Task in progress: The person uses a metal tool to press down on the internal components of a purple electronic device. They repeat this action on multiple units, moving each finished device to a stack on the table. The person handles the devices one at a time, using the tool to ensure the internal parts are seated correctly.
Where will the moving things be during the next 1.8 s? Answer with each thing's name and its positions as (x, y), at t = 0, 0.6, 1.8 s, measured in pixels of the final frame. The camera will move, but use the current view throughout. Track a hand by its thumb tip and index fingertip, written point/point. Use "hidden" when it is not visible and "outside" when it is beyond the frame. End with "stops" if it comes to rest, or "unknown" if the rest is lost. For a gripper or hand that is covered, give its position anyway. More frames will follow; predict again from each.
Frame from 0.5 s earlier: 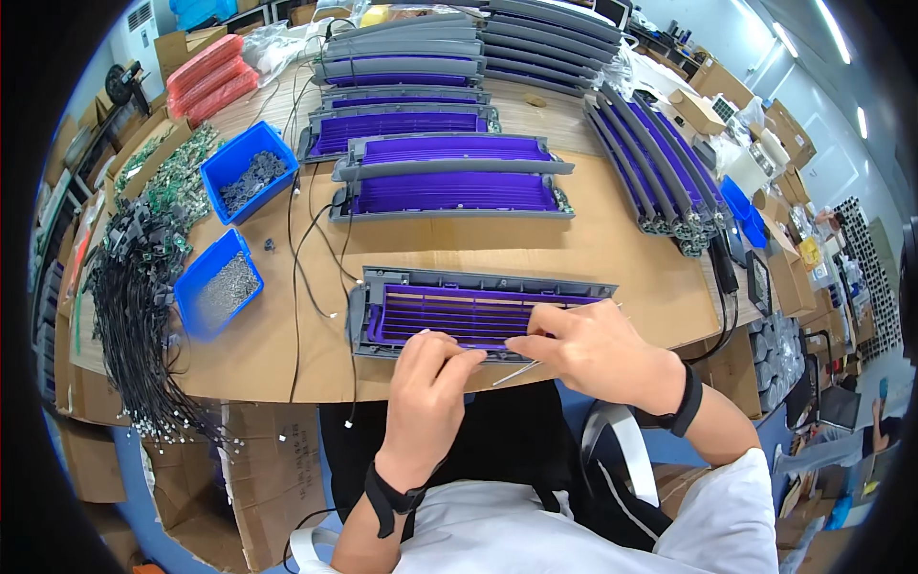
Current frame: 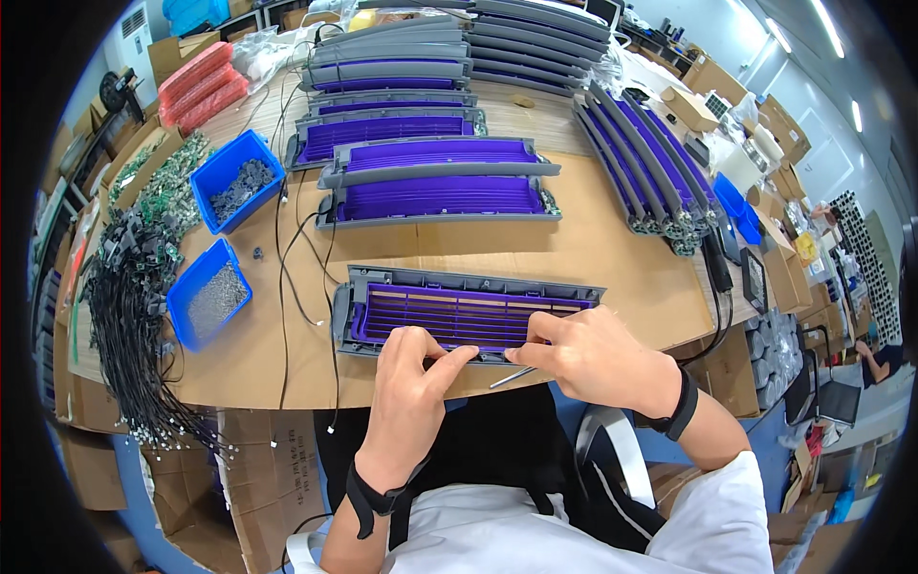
purple and gray grille device: (468, 314) (440, 306) (424, 301)
thin metal tool: (514, 377) (518, 364) (536, 357)
left hand: (445, 371)/(470, 348) (405, 358)/(424, 337) (455, 364)/(484, 356)
right hand: (547, 363)/(528, 355) (550, 352)/(529, 347) (568, 346)/(530, 345)

